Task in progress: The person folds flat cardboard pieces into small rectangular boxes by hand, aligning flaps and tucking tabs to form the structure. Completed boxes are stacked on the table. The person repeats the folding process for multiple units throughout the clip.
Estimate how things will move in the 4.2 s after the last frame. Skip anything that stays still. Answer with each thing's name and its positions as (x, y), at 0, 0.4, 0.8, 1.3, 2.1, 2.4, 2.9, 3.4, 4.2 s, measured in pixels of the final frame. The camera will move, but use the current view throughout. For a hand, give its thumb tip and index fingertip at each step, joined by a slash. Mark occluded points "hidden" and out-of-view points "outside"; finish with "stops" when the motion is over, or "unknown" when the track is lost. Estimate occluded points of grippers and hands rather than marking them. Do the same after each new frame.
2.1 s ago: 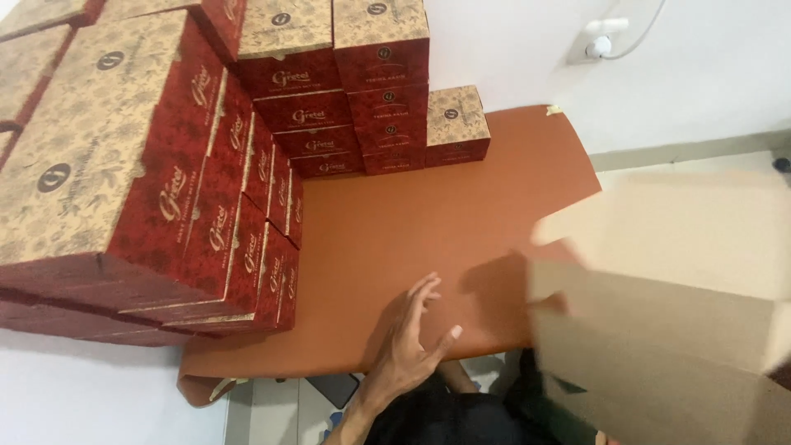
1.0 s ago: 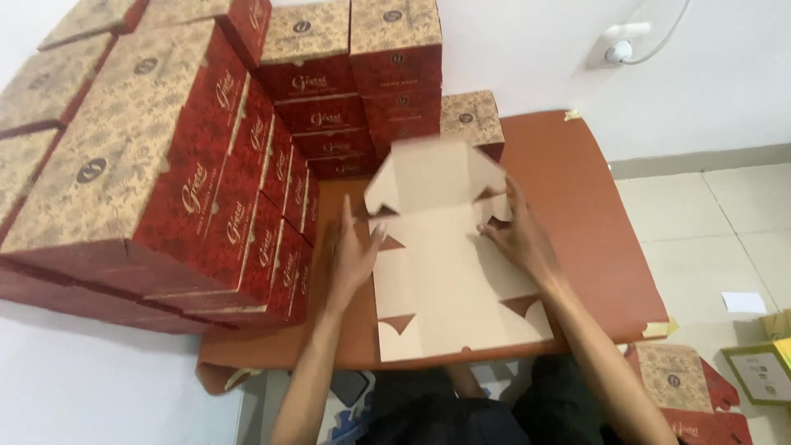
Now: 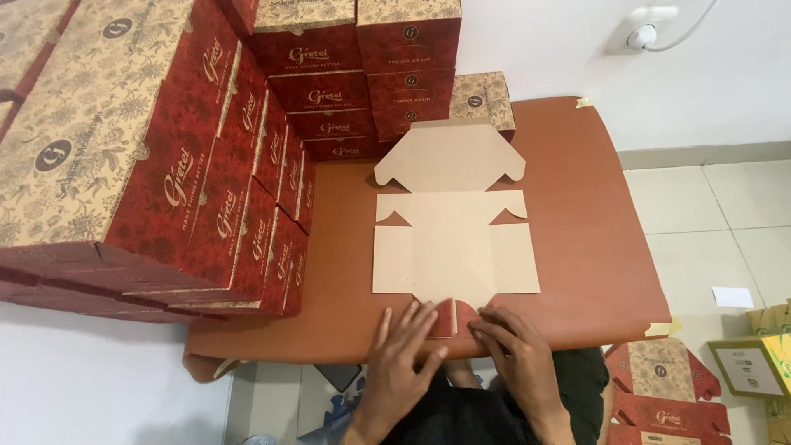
red and tan cardboard box: (452, 241) (451, 240) (452, 235) (441, 245) (472, 292) (500, 284) (487, 276) (495, 261) (495, 263)
left hand: (444, 348)/(430, 308) (427, 339)/(409, 289) (399, 328)/(406, 317) (421, 306)/(422, 280) (416, 356)/(458, 330) (418, 326)/(442, 306) (410, 353)/(420, 335) (424, 300)/(420, 297) (434, 305)/(433, 289)
right hand: (477, 333)/(475, 323) (498, 333)/(513, 296) (500, 350)/(506, 308) (476, 294)/(478, 278) (497, 308)/(522, 274) (545, 314)/(562, 301) (494, 351)/(476, 329) (458, 295)/(456, 286) (444, 304)/(436, 297)

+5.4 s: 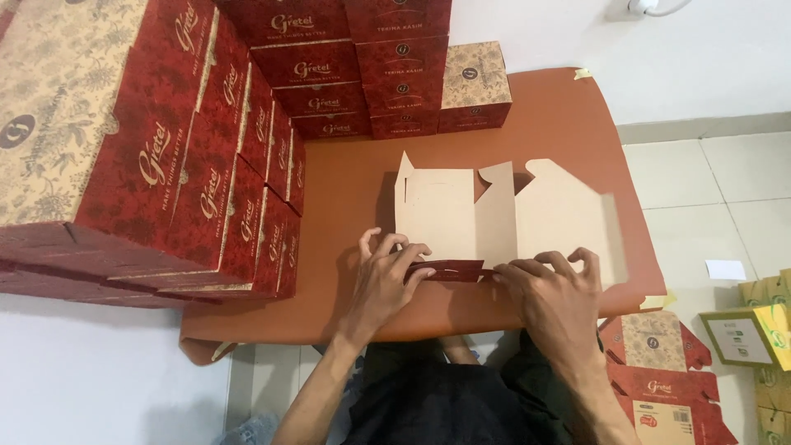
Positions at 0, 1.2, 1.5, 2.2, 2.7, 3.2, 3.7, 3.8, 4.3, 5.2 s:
red and tan cardboard box: (492, 225) (447, 218) (421, 232) (432, 239) (433, 235) (435, 236) (440, 224) (439, 223) (435, 215) (433, 213)
left hand: (429, 273)/(430, 257) (449, 315)/(434, 269) (427, 301)/(440, 280) (424, 324)/(438, 280) (447, 340)/(452, 267) (447, 320)/(452, 269) (443, 260)/(445, 262) (447, 255)/(445, 256) (451, 247)/(456, 245) (420, 244)/(416, 238)
right hand: (506, 269)/(499, 268) (481, 272)/(486, 264) (496, 242)/(497, 233) (494, 297)/(496, 291) (499, 308)/(488, 283) (503, 302)/(497, 282) (502, 287)/(500, 277) (494, 280)/(497, 273) (467, 255)/(480, 246) (464, 257)/(475, 243)

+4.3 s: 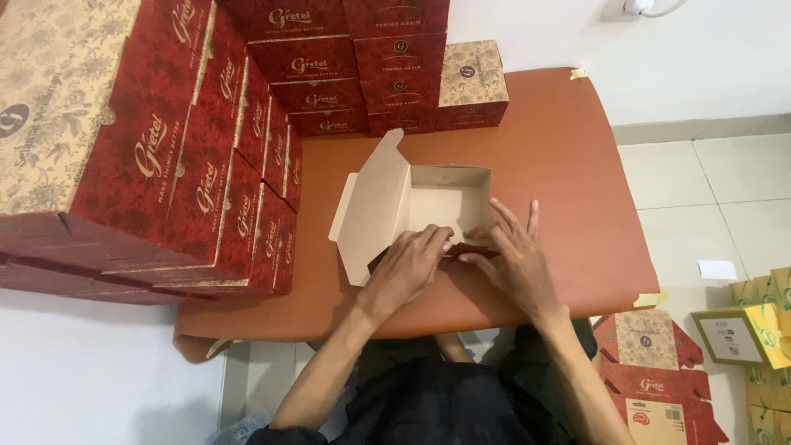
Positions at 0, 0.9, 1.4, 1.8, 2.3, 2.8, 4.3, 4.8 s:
red and tan cardboard box: (430, 213) (428, 211) (432, 210) (443, 233) (435, 233) (449, 214) (443, 224) (442, 226)
left hand: (446, 245)/(451, 242) (415, 242)/(411, 236) (439, 257)/(427, 250) (415, 274)/(419, 274) (340, 213)/(328, 203) (363, 200)/(362, 182) (414, 261)/(425, 238) (419, 274)/(427, 247)
right hand: (461, 253)/(474, 244) (458, 255)/(470, 241) (457, 255)/(466, 241) (494, 265)/(469, 210) (498, 234)/(472, 211) (520, 175)/(536, 144) (481, 255)/(478, 229) (477, 264)/(475, 238)

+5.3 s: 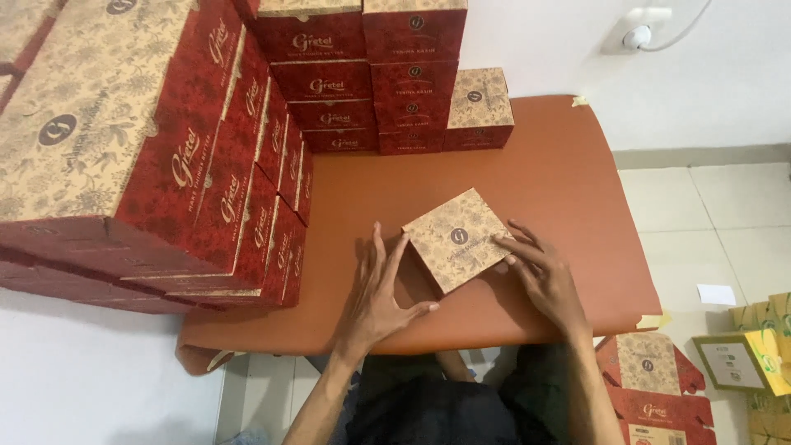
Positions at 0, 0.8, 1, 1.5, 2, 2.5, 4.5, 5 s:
red and tan cardboard box: (459, 241) (549, 131) (517, 90) (488, 78) stops
flat red and tan cardboard box blank: (656, 407) (656, 407) (656, 407) (656, 407) (656, 407) (657, 406) hidden (532, 305)
left hand: (441, 311)/(405, 232) (435, 296)/(431, 251) (434, 295)/(431, 250) (435, 294)/(434, 253) (433, 294)/(432, 255) (438, 294)/(434, 255) (446, 299)/(447, 268) (445, 333)/(427, 286)
right hand: (506, 257)/(496, 241) (558, 182)/(575, 143) (531, 122)/(559, 83) (505, 126)/(505, 88) (623, 202)/(650, 164) (593, 377)/(612, 379) unknown

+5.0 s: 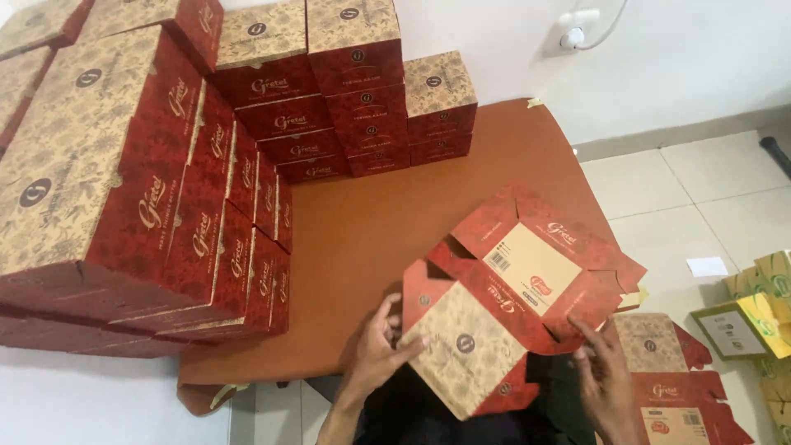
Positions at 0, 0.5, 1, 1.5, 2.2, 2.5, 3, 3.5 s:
flat red and tan cardboard box blank: (507, 300) (520, 324) (513, 321) (459, 242) (406, 212) (414, 220) (477, 254) (457, 289)
left hand: (428, 339)/(410, 297) (432, 376)/(435, 360) (421, 385)/(404, 379) (410, 331)/(409, 310) (375, 287)/(363, 258) (384, 287)/(369, 269) (376, 350)/(349, 268) (399, 295)/(376, 271)
right hand: (584, 349)/(575, 323) (642, 344)/(657, 332) (605, 308)/(612, 259) (561, 225)/(578, 205) (457, 280)/(470, 244) (455, 300)/(461, 263) (554, 309)/(561, 321) (491, 383)/(513, 374)

